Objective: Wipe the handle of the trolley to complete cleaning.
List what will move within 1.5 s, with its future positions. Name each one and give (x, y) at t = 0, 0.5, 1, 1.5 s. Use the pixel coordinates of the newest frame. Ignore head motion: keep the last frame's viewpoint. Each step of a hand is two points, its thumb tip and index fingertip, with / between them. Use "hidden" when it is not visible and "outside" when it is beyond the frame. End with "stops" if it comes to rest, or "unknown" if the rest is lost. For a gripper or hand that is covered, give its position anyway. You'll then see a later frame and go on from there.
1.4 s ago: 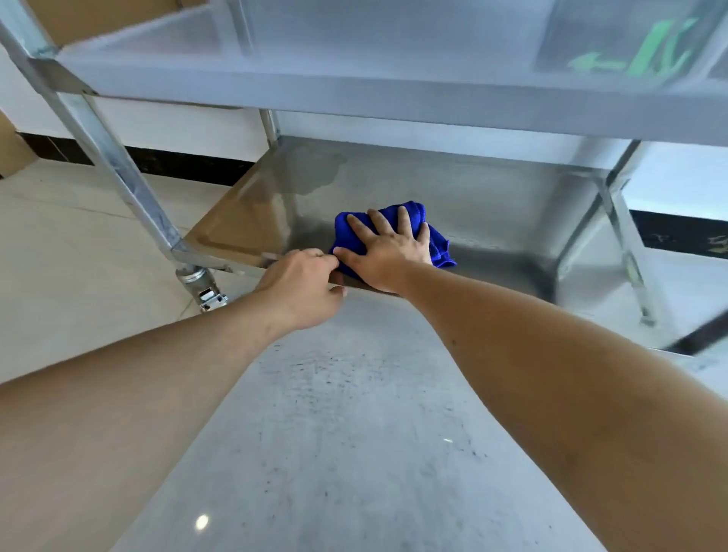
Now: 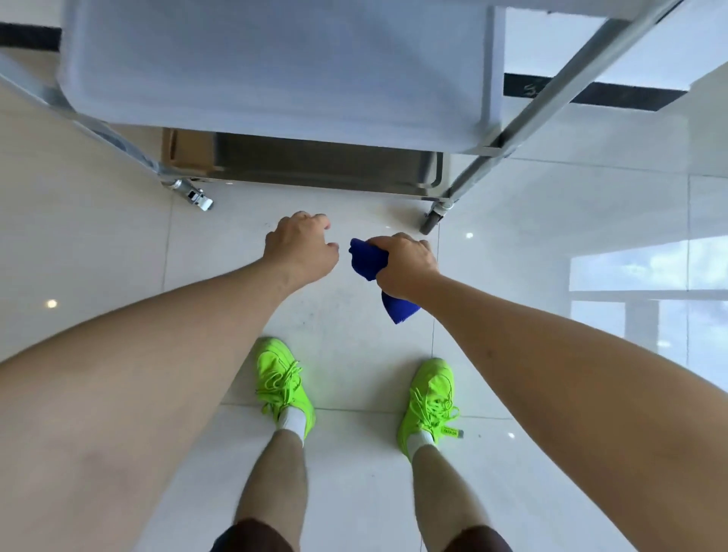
blue cloth: (379, 275) outside hidden outside
left hand: (333, 239)/(324, 220) outside unknown
right hand: (392, 268)/(364, 243) outside unknown

